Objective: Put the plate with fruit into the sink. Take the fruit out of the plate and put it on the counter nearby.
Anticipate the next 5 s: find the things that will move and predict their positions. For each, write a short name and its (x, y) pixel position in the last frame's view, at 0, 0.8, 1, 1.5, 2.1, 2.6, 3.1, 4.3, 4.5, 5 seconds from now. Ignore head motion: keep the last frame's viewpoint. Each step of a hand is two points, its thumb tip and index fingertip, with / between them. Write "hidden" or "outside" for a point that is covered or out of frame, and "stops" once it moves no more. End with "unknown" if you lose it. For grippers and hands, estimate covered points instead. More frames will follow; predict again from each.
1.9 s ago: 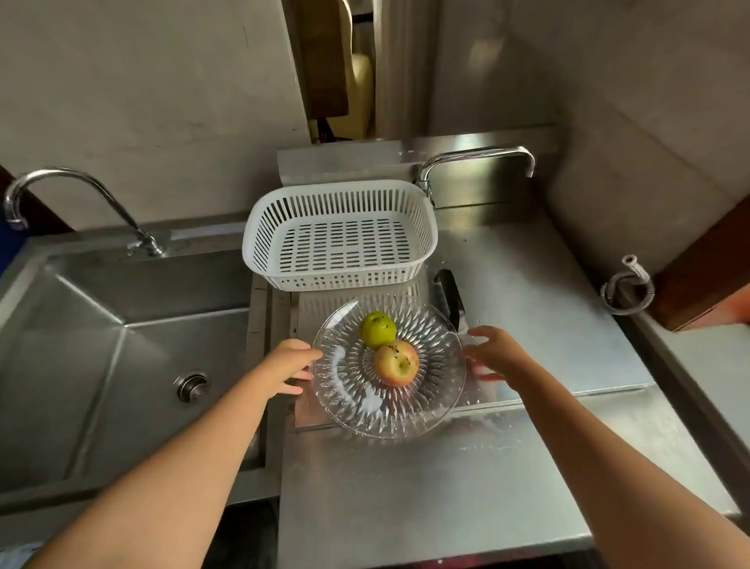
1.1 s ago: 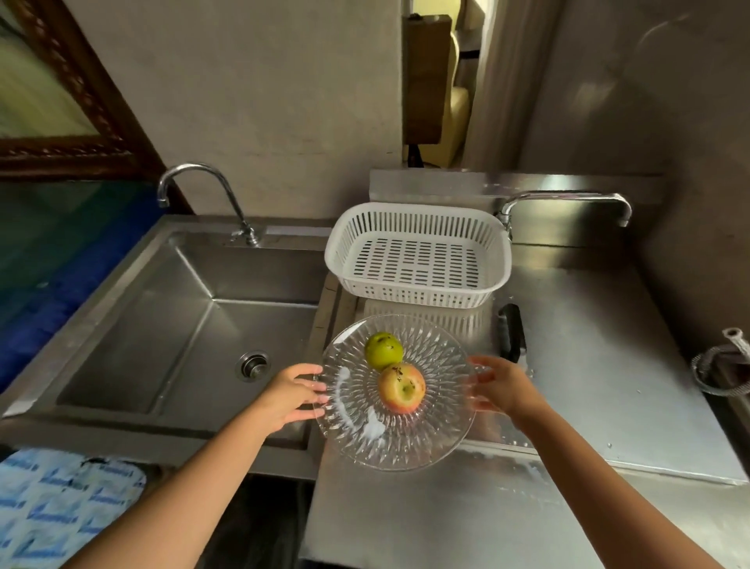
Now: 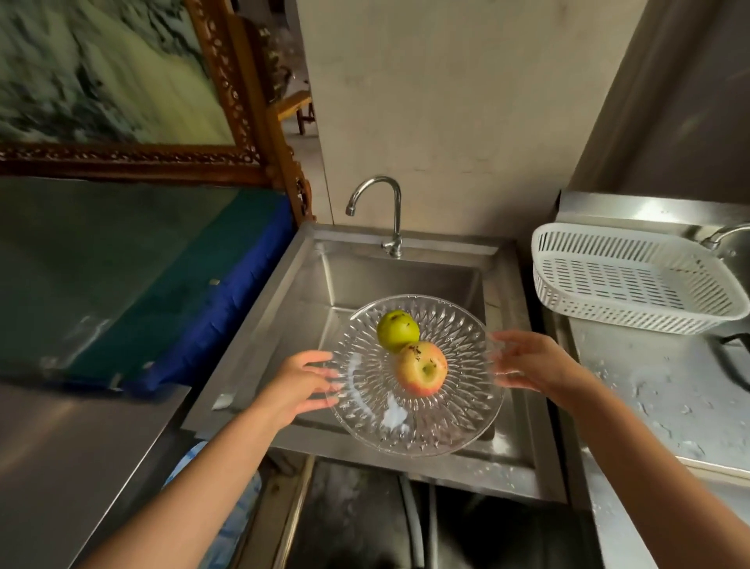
clear patterned glass plate: (418, 374) (380, 298) (380, 319) (380, 369) (382, 382) stops
red-yellow apple: (422, 368) (382, 296) (384, 320) (383, 371) (386, 385) (386, 377) (391, 371) (177, 283) (178, 287) (181, 290)
green apple: (398, 331) (371, 273) (377, 297) (377, 351) (380, 365) (379, 361) (372, 352) (134, 301) (136, 307) (134, 296)
left hand: (333, 384)/(335, 354) (328, 298)/(331, 286) (339, 317)/(339, 307) (344, 368)/(345, 358) (346, 383)/(347, 373) (378, 362)/(368, 352) (375, 359)/(372, 348) (139, 299)/(130, 301) (138, 300)/(132, 308) (140, 287)/(117, 293)
right hand: (492, 369)/(481, 339) (426, 301)/(424, 282) (424, 328)/(424, 313) (411, 370)/(416, 362) (413, 385)/(415, 373) (382, 388)/(396, 368) (382, 378)/(396, 362) (167, 292)/(176, 272) (168, 294)/(178, 274) (207, 287)/(213, 269)

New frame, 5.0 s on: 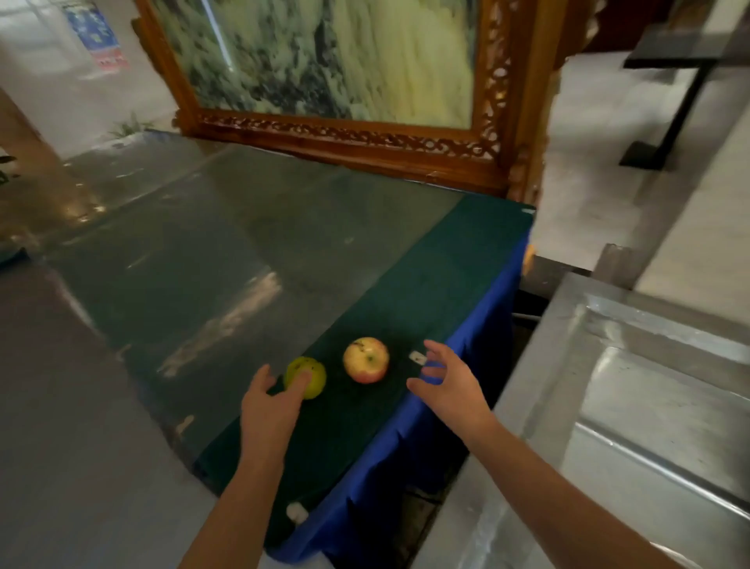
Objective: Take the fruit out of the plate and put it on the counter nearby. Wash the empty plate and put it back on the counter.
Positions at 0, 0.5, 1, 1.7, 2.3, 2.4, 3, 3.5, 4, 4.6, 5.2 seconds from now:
clear patterned glass plate: outside outside outside outside (718, 525) (719, 527) (727, 496) (690, 417) (748, 514) (710, 487) outside
left hand: (316, 369)/(283, 359) outside/(657, 539) outside (640, 559)/(636, 515) (630, 524)/(622, 481) (632, 529)/(618, 482) (696, 510)/(634, 446) (622, 432)/(631, 410) (646, 488)/(652, 475) (632, 495)/(636, 473) (681, 510)/(689, 477)
right hand: (415, 389)/(428, 350) outside outside outside outside outside outside outside outside outside outside

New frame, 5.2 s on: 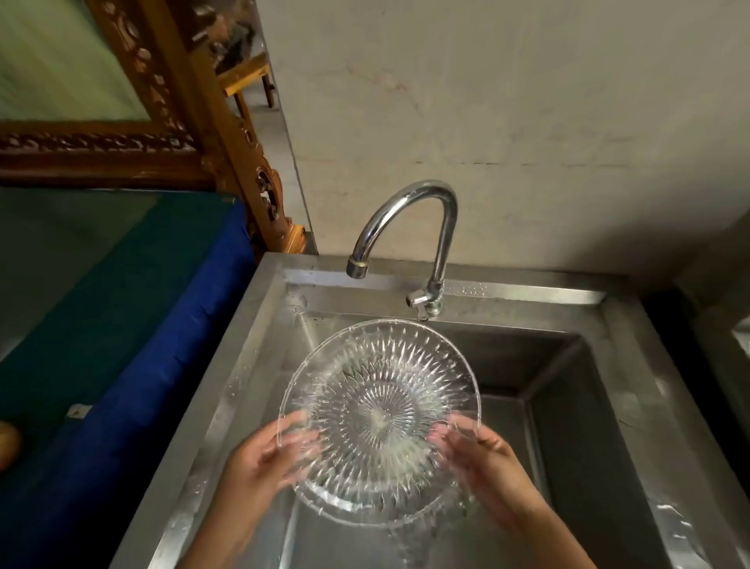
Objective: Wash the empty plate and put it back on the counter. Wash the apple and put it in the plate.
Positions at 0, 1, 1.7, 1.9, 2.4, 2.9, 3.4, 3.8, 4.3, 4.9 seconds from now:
clear patterned glass plate: (380, 421) hidden hidden hidden hidden outside outside hidden hidden hidden
left hand: (304, 448)/(307, 416) (350, 304)/(367, 234) outside outside outside outside outside outside outside outside

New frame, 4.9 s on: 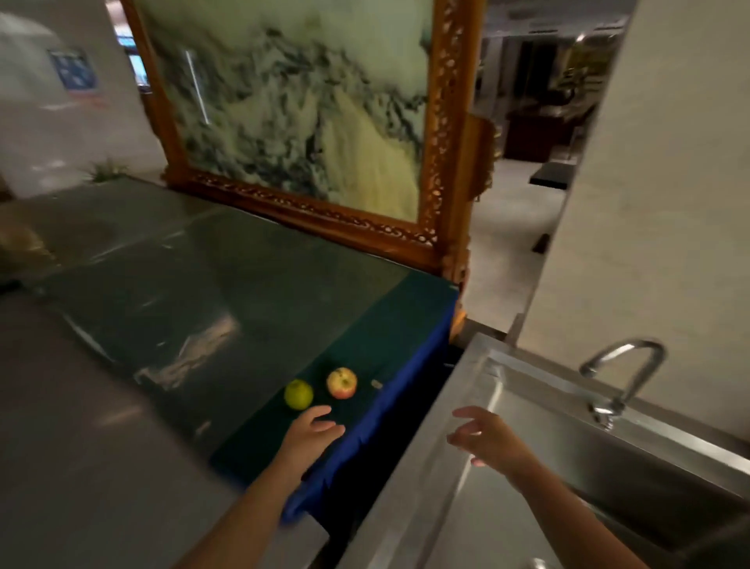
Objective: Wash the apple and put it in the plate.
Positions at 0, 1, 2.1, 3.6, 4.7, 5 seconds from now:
red-yellow apple: (341, 382) (348, 383) (549, 435) (564, 405) (565, 407) (597, 426)
left hand: (342, 432)/(333, 414) (349, 388)/(336, 379) (548, 437)/(542, 424) (566, 401)/(555, 393) (566, 414)/(558, 399) (595, 448)/(599, 405)
right hand: (449, 438)/(453, 419) (356, 388)/(355, 377) (615, 424)/(607, 432) (563, 412)/(569, 389) (594, 420)/(598, 438) (610, 413)/(595, 429)

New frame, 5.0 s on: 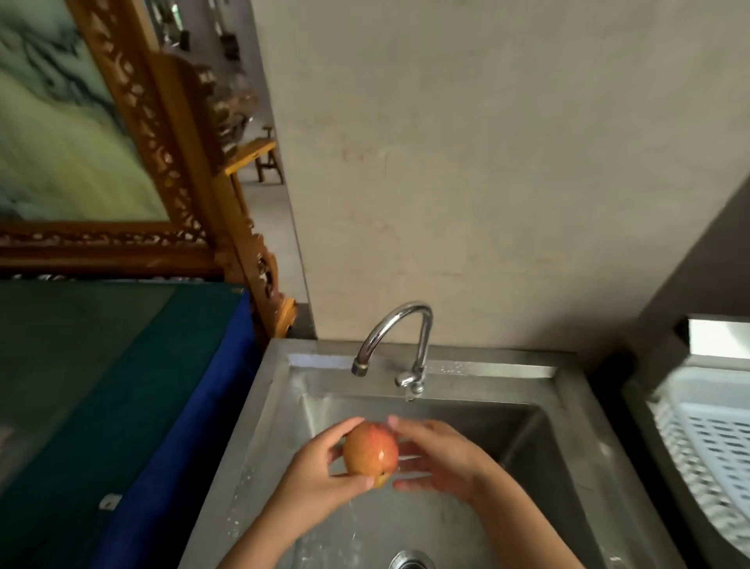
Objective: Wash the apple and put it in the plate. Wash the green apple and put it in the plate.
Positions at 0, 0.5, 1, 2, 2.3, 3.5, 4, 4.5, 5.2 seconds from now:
red-yellow apple: (370, 453) (544, 483) outside outside outside stops
green apple: outside outside outside outside outside outside outside (90, 529) (358, 467)
left hand: (374, 483)/(369, 420) (536, 523)/(534, 463) outside outside outside outside outside (95, 544)/(99, 505) (365, 486)/(355, 457)
right hand: (383, 424)/(380, 443) (585, 547)/(586, 472) outside outside outside outside outside (89, 561)/(111, 504) (416, 417)/(407, 412)

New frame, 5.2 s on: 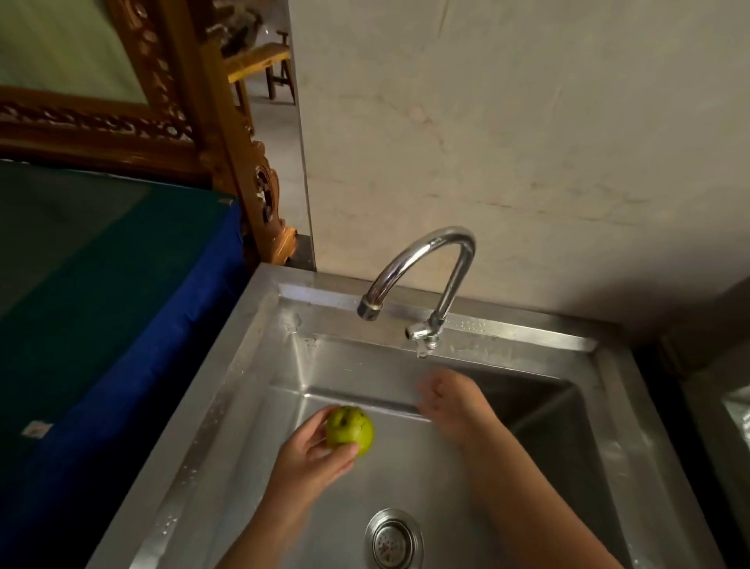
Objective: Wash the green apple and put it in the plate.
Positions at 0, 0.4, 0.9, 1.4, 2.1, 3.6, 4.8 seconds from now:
green apple: (349, 431) (354, 397) (353, 365) (347, 360) (357, 357) hidden hidden
left hand: (356, 455)/(348, 418) (366, 416)/(350, 374) (363, 383)/(345, 340) (336, 358)/(342, 346) (361, 384)/(347, 334) unknown
right hand: (427, 379)/(417, 372) (427, 342)/(409, 330) (378, 364)/(370, 362) (349, 387)/(352, 334) (414, 328)/(412, 341) unknown

